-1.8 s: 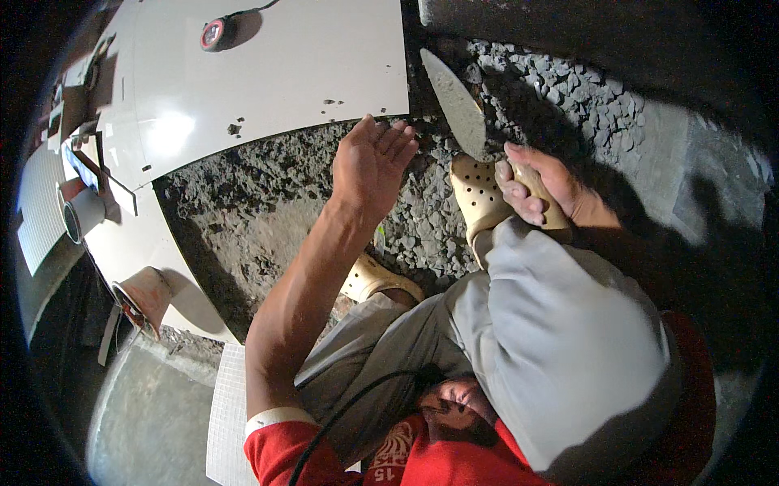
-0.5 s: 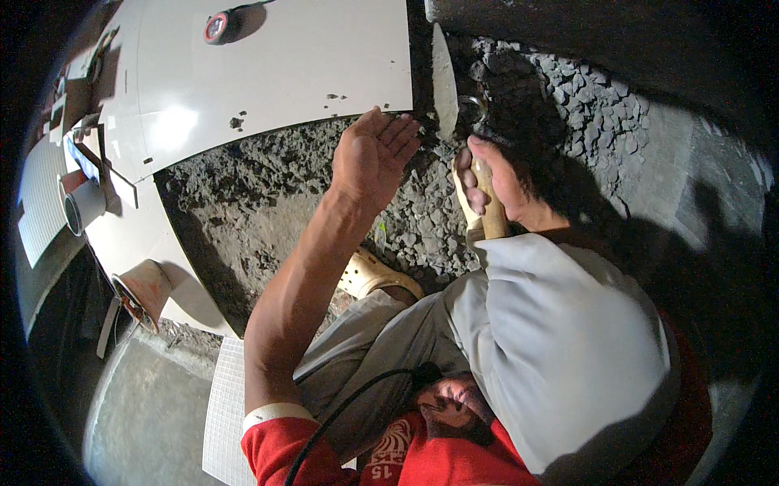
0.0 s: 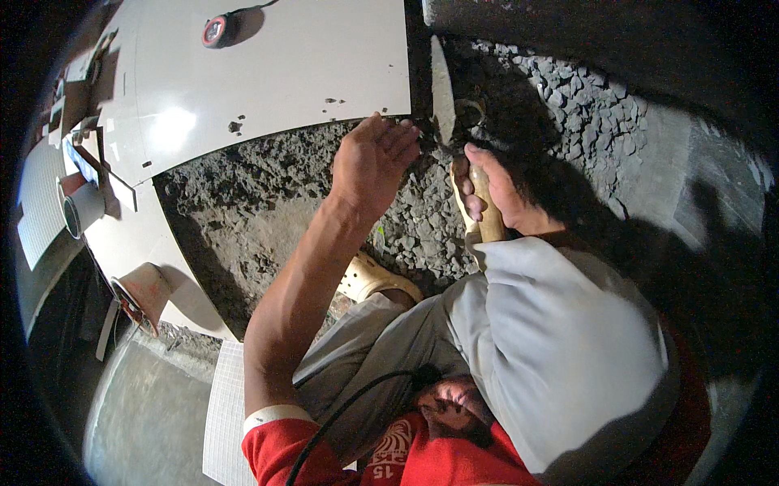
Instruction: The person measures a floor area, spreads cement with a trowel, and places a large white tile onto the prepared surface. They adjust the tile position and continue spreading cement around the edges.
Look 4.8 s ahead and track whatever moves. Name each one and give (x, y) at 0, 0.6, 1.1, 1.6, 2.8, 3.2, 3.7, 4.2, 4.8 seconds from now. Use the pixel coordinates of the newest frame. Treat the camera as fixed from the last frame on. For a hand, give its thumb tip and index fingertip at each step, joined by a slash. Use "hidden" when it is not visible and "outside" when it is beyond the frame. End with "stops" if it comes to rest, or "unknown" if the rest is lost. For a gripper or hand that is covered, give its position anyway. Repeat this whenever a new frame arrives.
cement trowel with wooden handle: (447, 124) (436, 79) (444, 68) (447, 68) (252, 25) (246, 4) (367, 99) (435, 170) (372, 171)
left hand: (385, 131)/(396, 122) (354, 107)/(361, 104) (365, 63)/(365, 45) (261, 52)/(257, 38) (185, 204)/(201, 202) (181, 196)/(182, 188) (220, 213)/(214, 204) (294, 196)/(283, 172) (295, 194)/(288, 169)
right hand: (468, 148)/(462, 179) (456, 94)/(452, 117) (472, 81)/(466, 111) (484, 119)/(472, 112) (300, 46)/(323, 16) (287, 20)/outside (433, 124)/(418, 87) (468, 167)/(486, 151) (394, 159)/(416, 143)

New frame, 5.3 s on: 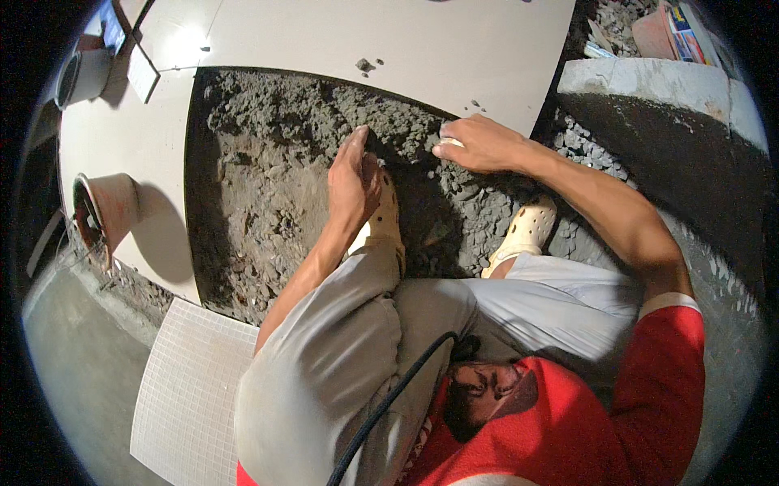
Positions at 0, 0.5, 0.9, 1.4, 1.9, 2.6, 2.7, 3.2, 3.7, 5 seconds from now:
cement trowel with wooden handle: (414, 146) (443, 135) (517, 73) (547, 51) (588, 22) (596, 46) (605, 42) (579, 50) (573, 44) (599, 32)
left hand: (368, 159)/(365, 132) (324, 103)/(331, 74) outside outside outside outside outside outside outside outside
right hand: (439, 153)/(456, 148) (474, 167)/(482, 162) (542, 123)/(544, 122) (556, 94)/(549, 101) (563, 34)/(560, 34) (550, 47)/(582, 50) (556, 36)/(589, 41) (533, 45)/(557, 56) (539, 54)/(557, 55) (577, 33)/(590, 57)

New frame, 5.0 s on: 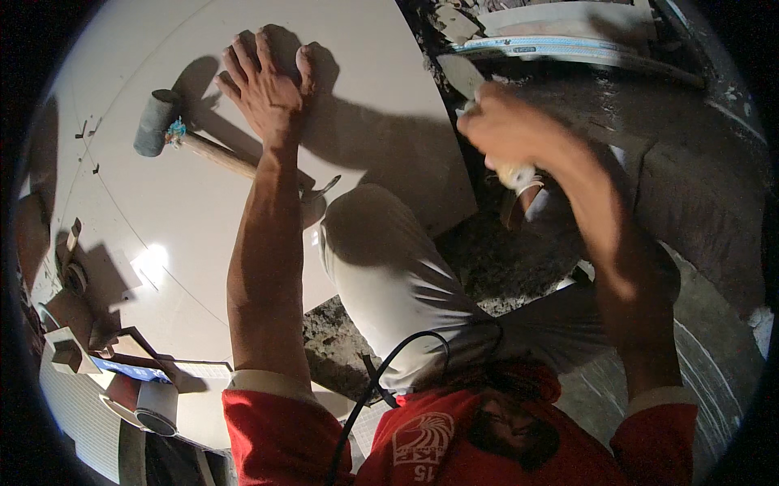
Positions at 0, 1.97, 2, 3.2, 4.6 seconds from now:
cement trowel with wooden handle: (469, 85) (464, 47) (465, 55) (496, 74) (491, 137)
right hand: (458, 129)/(478, 120) (486, 110)/(488, 100) (482, 115)/(486, 105) (480, 116)/(486, 128) (486, 188)/(492, 199)

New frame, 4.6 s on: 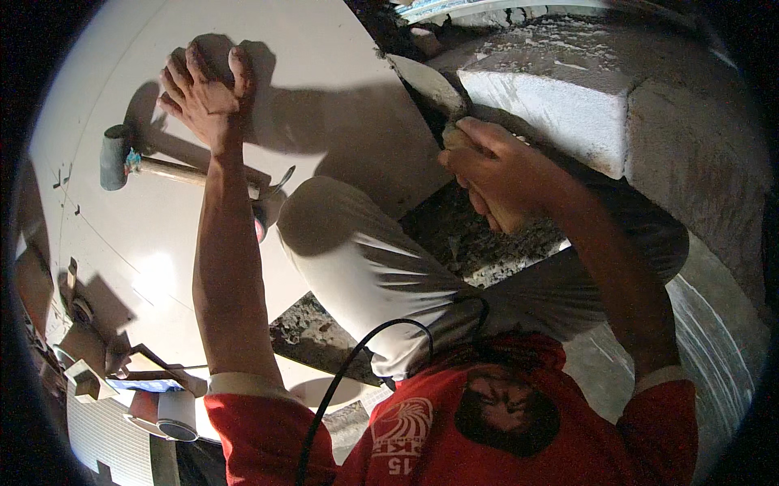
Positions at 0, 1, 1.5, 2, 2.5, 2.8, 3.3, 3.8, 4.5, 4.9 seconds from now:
cement trowel with wooden handle: (443, 97) (406, 53) (413, 49) (388, 19) (374, 17) outside (370, 7) outside outside outside
right hand: (443, 155)/(455, 166) (379, 102)/(390, 101) (395, 103)/(401, 105) (357, 62)/(363, 74) (361, 71)/(371, 60) (361, 29)/(373, 40) (359, 57)/(381, 52) (374, 52)/(394, 54) (342, 25)/(365, 26) outside

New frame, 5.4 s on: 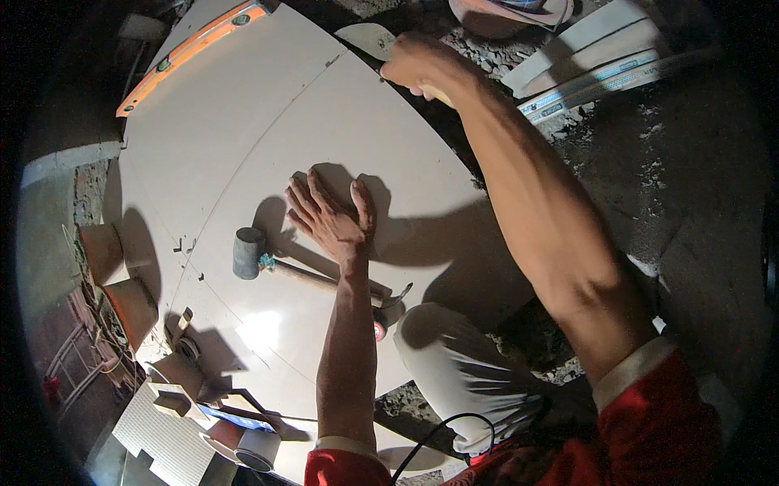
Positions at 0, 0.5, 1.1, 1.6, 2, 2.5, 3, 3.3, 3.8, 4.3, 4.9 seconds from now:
cement trowel with wooden handle: (377, 44) (419, 31) (412, 66) (444, 93) (376, 53) (383, 69) (389, 56) (393, 64) (377, 64) (406, 86) (396, 78)
right hand: (393, 76)/(410, 84) (421, 64)/(428, 60) (418, 103)/(433, 107) (441, 145)/(461, 142) (367, 96)/(385, 87) (379, 113)/(404, 120) (385, 93)/(406, 99) (381, 108)/(402, 111) (378, 106)/(401, 106) (406, 140)/(423, 116) (392, 143)/(413, 129)

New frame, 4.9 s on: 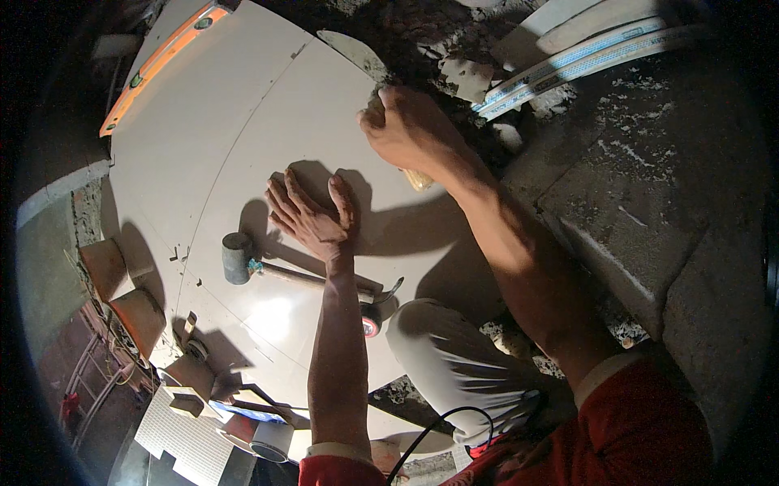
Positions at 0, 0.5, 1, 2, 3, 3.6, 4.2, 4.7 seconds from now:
cement trowel with wooden handle: (366, 62) (403, 73) (430, 85) (484, 152) (474, 155) (487, 181) (499, 190) (500, 183)
right hand: (368, 133)/(391, 115) (398, 146)/(412, 116) (420, 158)/(434, 121) (471, 205)/(487, 192) (472, 214)/(485, 204) (479, 258)/(493, 239) (496, 252)/(505, 237) (496, 248)/(508, 227)

